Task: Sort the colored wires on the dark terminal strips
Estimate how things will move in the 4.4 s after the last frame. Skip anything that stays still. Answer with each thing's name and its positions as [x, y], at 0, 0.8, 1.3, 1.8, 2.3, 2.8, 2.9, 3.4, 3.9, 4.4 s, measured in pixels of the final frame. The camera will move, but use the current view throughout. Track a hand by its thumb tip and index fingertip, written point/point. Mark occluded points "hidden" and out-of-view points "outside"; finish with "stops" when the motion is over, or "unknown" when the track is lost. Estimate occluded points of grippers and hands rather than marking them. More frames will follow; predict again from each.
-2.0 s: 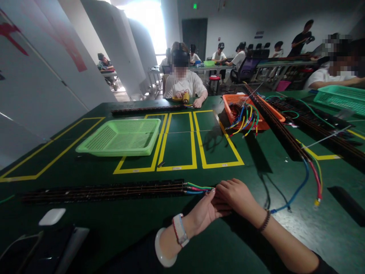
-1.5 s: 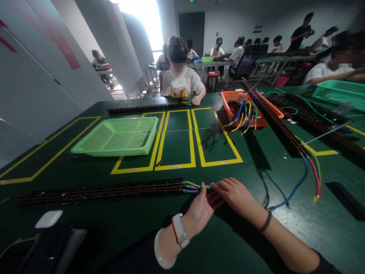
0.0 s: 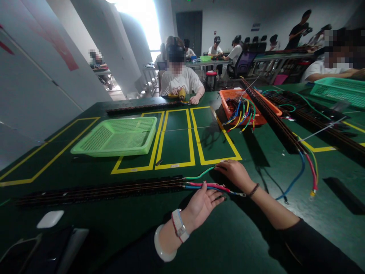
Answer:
bunch of green, red and blue wires: [211, 183] [211, 183] [211, 180] [211, 181] [211, 181] [211, 181] [211, 182] [205, 181] [203, 181] [200, 182]
left hand: [206, 180]/[219, 185] [206, 181]/[219, 185] [206, 181]/[217, 190] [207, 181]/[217, 189] [210, 183]/[222, 190] [215, 190]/[222, 196] [216, 190]/[222, 196] [216, 191]/[223, 199] [217, 190]/[226, 194] [204, 180]/[211, 183]
right hand: [216, 168]/[216, 168] [221, 188]/[227, 192] [219, 177]/[226, 181] [225, 187]/[228, 186] [231, 188]/[221, 188] [228, 187]/[221, 185] [228, 182]/[223, 178] [208, 188]/[203, 175] [206, 184]/[210, 182] [207, 183]/[210, 184]

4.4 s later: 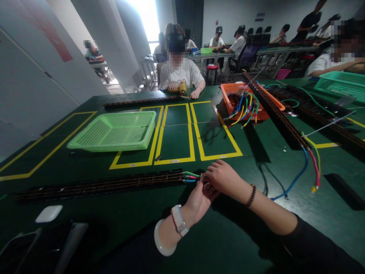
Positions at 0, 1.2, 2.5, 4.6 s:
bunch of green, red and blue wires: [200, 177] [211, 179] [212, 181] [212, 175]
right hand: [207, 179]/[210, 179] [226, 183]/[225, 182] [217, 166]/[222, 164] unknown

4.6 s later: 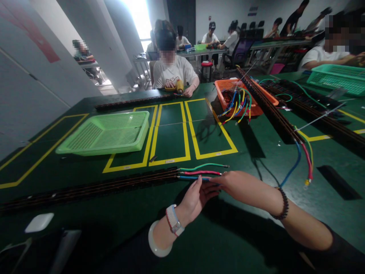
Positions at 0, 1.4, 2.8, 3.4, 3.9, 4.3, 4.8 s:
bunch of green, red and blue wires: [206, 174] [202, 173] [195, 180] [206, 179] stops
left hand: [204, 176]/[212, 179] [209, 182]/[216, 188] [201, 176]/[205, 177] [199, 174]/[210, 178] stops

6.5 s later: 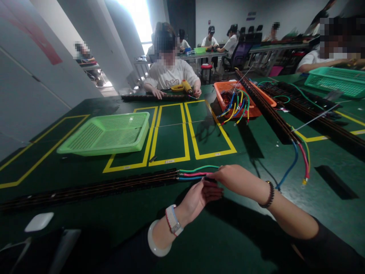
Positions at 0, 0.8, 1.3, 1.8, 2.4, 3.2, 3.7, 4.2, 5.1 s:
bunch of green, red and blue wires: [204, 174] [201, 174] [201, 175] [195, 177] [195, 178] [205, 178] [205, 179] [206, 178] [205, 172]
left hand: [205, 179]/[214, 183] [207, 181]/[216, 191] [208, 181]/[217, 190] [200, 174]/[208, 178] [199, 174]/[205, 176] [199, 174]/[210, 177] [199, 174]/[213, 178] [199, 175]/[210, 177] [201, 176]/[207, 180]
right hand: [219, 177]/[209, 178] [203, 177]/[199, 163] [204, 179]/[204, 174] [204, 177]/[207, 177] [207, 181]/[204, 178] [214, 171]/[216, 173] [210, 168]/[215, 168] [214, 180]/[221, 182] [208, 176]/[214, 173]

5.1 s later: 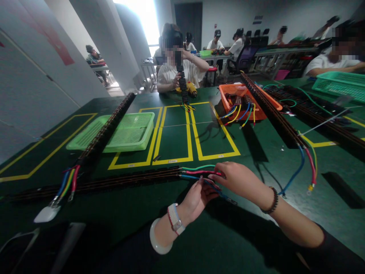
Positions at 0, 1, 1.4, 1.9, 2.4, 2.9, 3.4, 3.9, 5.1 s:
bunch of green, red and blue wires: [208, 173] [206, 173] [200, 173] [200, 173] [196, 179] [205, 179] stops
left hand: [204, 177]/[210, 181] [209, 183]/[218, 191] [213, 186]/[219, 197] [212, 184]/[224, 192] [202, 176]/[207, 179] [201, 176]/[209, 181] [201, 176]/[212, 180] [204, 178]/[215, 182] [204, 178]/[215, 184]
right hand: [212, 177]/[217, 174] [222, 180]/[212, 182] [205, 177]/[202, 163] [202, 178]/[204, 175] [205, 181]/[207, 181] [211, 183]/[215, 180] [217, 177]/[220, 177] [212, 167]/[217, 167] [215, 175]/[224, 173]

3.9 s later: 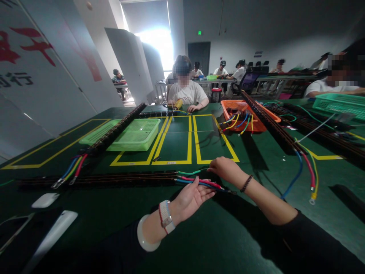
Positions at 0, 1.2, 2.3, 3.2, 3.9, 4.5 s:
long dark terminal strip: [101, 180] [101, 180] [101, 180] [103, 180] [161, 179] [157, 183]
bunch of green, red and blue wires: [205, 180] [204, 179] [201, 178] [207, 179] [278, 196] [349, 217]
left hand: [200, 176]/[211, 181] [200, 177]/[211, 183] [210, 186]/[218, 200] [220, 216]/[213, 231] [212, 198]/[220, 186] [215, 207]/[224, 203]
right hand: [209, 169]/[214, 170] [211, 176]/[221, 175] [215, 185]/[219, 178] [164, 183]/[171, 172] [239, 184]/[240, 171] [217, 199]/[205, 178]

